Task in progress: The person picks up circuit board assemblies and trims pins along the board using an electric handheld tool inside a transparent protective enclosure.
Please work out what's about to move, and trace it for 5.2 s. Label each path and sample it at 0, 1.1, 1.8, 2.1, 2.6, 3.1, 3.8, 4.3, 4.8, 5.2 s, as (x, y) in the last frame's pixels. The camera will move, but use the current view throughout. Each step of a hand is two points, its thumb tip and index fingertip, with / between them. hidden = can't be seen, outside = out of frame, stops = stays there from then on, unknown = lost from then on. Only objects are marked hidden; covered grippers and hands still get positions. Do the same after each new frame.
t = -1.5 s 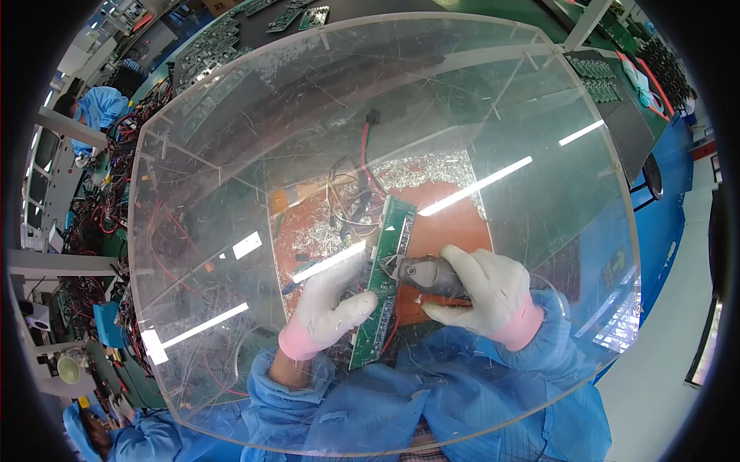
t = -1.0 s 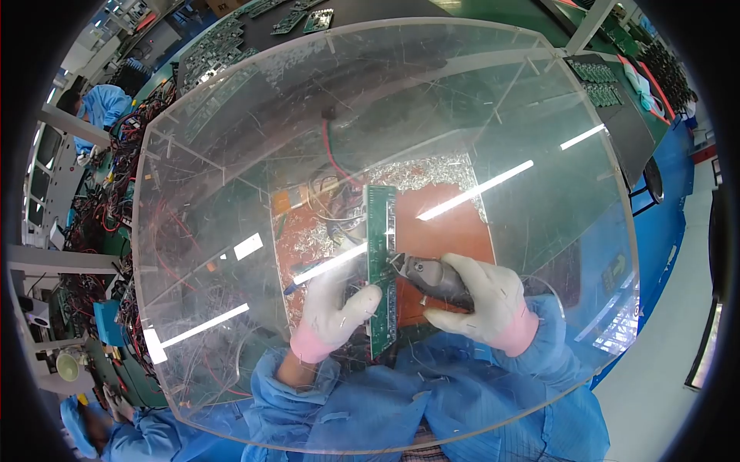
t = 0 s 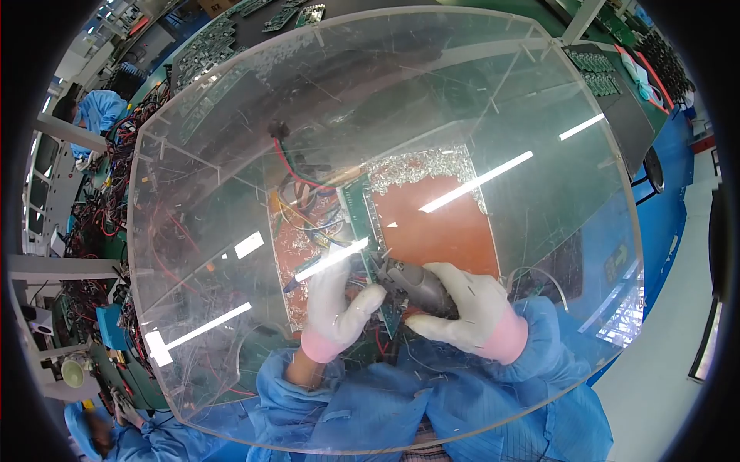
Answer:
green circuit board with wires: (370, 256) (384, 273) (376, 272) (365, 283) (357, 287) (358, 285) (366, 283) (371, 284) stops
gray handheld power cutter: (416, 286) (427, 272) (431, 277) (434, 269) (418, 265) (422, 263) stops
left hand: (386, 291)/(369, 238) (368, 284)/(375, 233) (362, 285)/(364, 239) (361, 313)/(352, 254) (361, 318)/(342, 256) (362, 320)/(344, 260) (370, 319)/(346, 254) (377, 318)/(350, 258) stops
right hand: (412, 324)/(426, 271) (433, 299)/(442, 248) (433, 311)/(441, 257) (432, 310)/(441, 256) (419, 295)/(431, 244) stops

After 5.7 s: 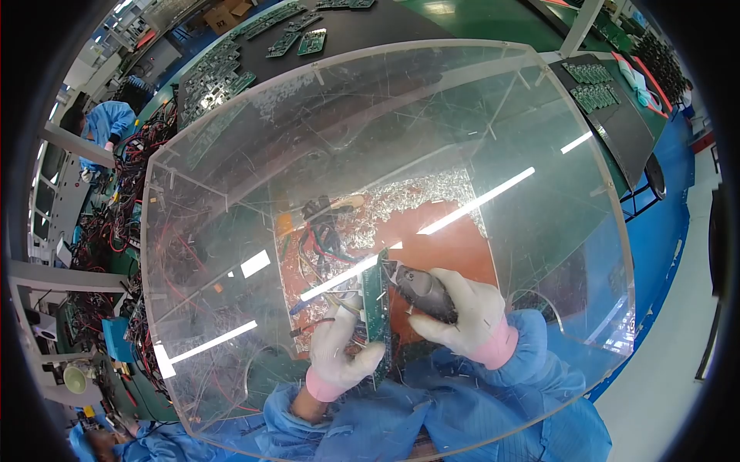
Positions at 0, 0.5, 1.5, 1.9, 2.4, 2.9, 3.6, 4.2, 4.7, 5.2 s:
green circuit board with wires: (376, 312) (376, 314) (379, 388) (368, 406) (327, 387) (314, 370) (332, 364) (359, 351) (366, 356) (365, 367)
gray handheld power cutter: (423, 292) (423, 291) (435, 269) (440, 277) (432, 275) (431, 261) (434, 262) (444, 275) stops
left hand: (384, 346)/(362, 290) (383, 346)/(360, 292) (378, 409)/(365, 360) (353, 416)/(356, 378) (286, 383)/(316, 366) (276, 365)/(308, 358) (309, 372)/(312, 337) (348, 357)/(330, 325) (360, 367)/(340, 333) (379, 386)/(345, 352)
right hand: (416, 323)/(431, 276) (417, 321)/(430, 274) (454, 289)/(464, 263) (454, 323)/(460, 297) (445, 308)/(449, 282) (446, 290)/(458, 260) (453, 292)/(460, 267) (428, 369)/(427, 360) (423, 371)/(417, 366) (427, 375)/(427, 342)

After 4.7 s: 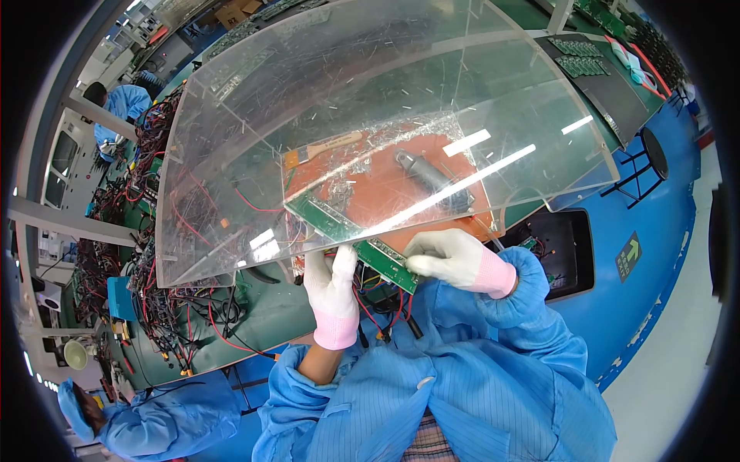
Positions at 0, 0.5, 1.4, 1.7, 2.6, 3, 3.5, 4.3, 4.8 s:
green circuit board with wires: (354, 241) (351, 246) (511, 291) (568, 287) (507, 292) hidden hidden hidden hidden
green circuit board with wires: (193, 295) (193, 295) (193, 295) (193, 295) (193, 295) (191, 293) (163, 316) (286, 372) (334, 210)
left hand: (346, 247)/(330, 220) (364, 265)/(333, 233) (478, 386)/(484, 327) (444, 399)/(464, 361) (166, 276)/(163, 284) (189, 281)/(178, 292) (163, 327)/(154, 300) (294, 394)/(258, 384) (353, 263)/(346, 226)
right hand: (412, 262)/(407, 266) (416, 261)/(417, 237) (532, 346)/(533, 299) (597, 312)/(592, 304) (518, 276)/(521, 281) (478, 308)/(491, 301) (462, 313)/(470, 299) (337, 394)/(298, 341) (370, 279)/(367, 212)

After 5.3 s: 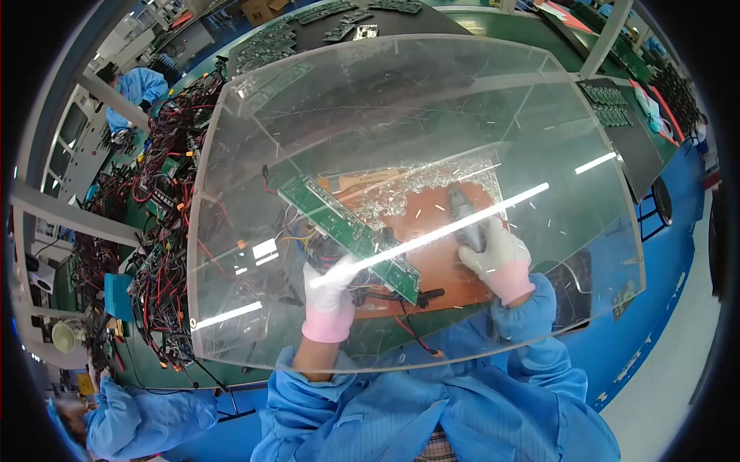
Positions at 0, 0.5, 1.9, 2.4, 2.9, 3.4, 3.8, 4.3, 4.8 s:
gray handheld power cutter: (467, 219) (494, 217) (444, 269) (449, 274) (443, 271) stops
green circuit board with wires: (349, 237) (362, 218) (379, 186) (373, 189) (372, 195) (375, 195) (374, 197) (377, 197) (371, 203)
left hand: (349, 259)/(346, 235) (340, 228)/(355, 220) (355, 204)/(365, 198) (356, 206)/(364, 197) (352, 208)/(356, 198) (357, 209)/(361, 197) (358, 214)/(362, 202) (362, 215)/(372, 207) (359, 229)/(356, 207)
right hand: (469, 252)/(487, 224) (524, 220)/(479, 222) (450, 291)/(457, 263) (456, 298)/(458, 262) (453, 297)/(455, 256) (454, 296)/(456, 258) (454, 297)/(458, 263) (455, 294)/(459, 258) (456, 293)/(460, 257)

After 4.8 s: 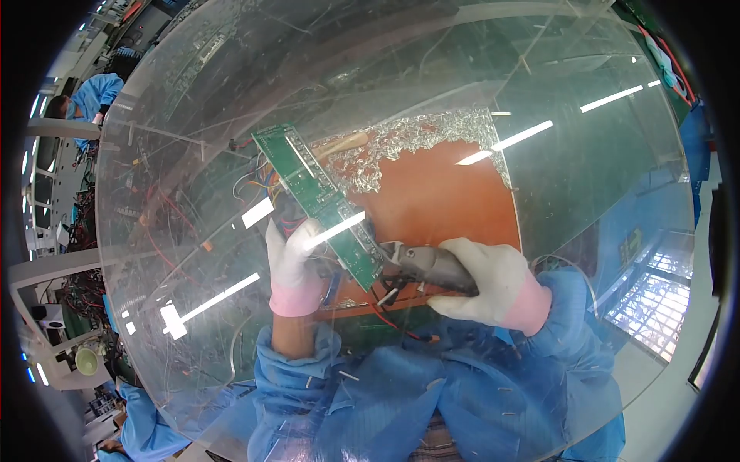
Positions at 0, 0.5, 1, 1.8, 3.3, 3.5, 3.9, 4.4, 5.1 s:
gray handheld power cutter: (432, 267) (430, 275) (428, 272) (430, 282) (424, 299) (419, 295) (421, 293) (428, 291) (429, 290)
green circuit board with wires: (319, 206) (318, 210) (318, 211) (327, 203) (361, 225) (361, 225) (356, 222) (318, 220) (317, 225)
left hand: (317, 229)/(311, 198) (318, 242)/(308, 203) (322, 238)/(311, 200) (339, 236)/(315, 192) (347, 243)/(352, 204) (343, 241)/(353, 204) (349, 244)/(347, 201) (331, 268)/(305, 217) (322, 269)/(295, 219)
right hand: (445, 301)/(450, 254) (444, 303)/(446, 257) (444, 300)/(445, 256) (442, 311)/(444, 263) (436, 310)/(438, 269) (436, 307)/(437, 267) (435, 311)/(436, 266) (436, 325)/(440, 273) (438, 316)/(444, 267)

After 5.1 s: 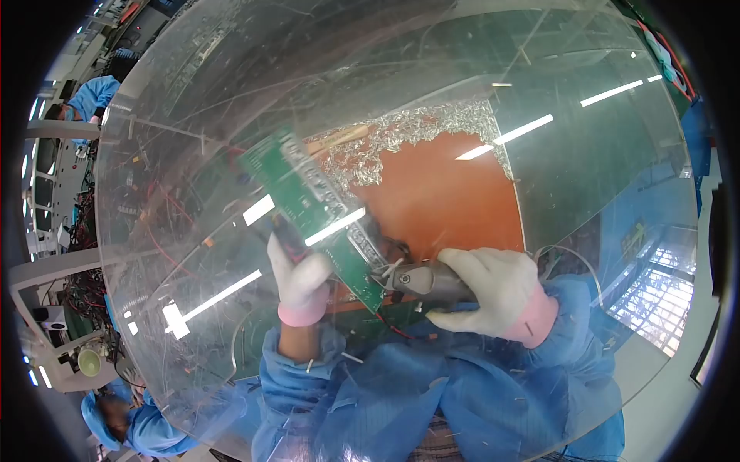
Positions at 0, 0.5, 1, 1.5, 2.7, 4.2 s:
gray handheld power cutter: (432, 282) (432, 284) (429, 281) (433, 272) (443, 262) (439, 264)
green circuit board with wires: (318, 217) (359, 221) (368, 220) (354, 216) (318, 221) (324, 216)
left hand: (323, 262)/(296, 211) (342, 249)/(348, 201) (347, 244)/(351, 200) (343, 238)/(346, 196) (327, 266)/(299, 221) (333, 257)/(309, 213)
right hand: (442, 308)/(447, 258) (453, 296)/(451, 253) (450, 292)/(450, 250) (446, 293)/(449, 245) (447, 303)/(456, 247) (445, 297)/(452, 245)

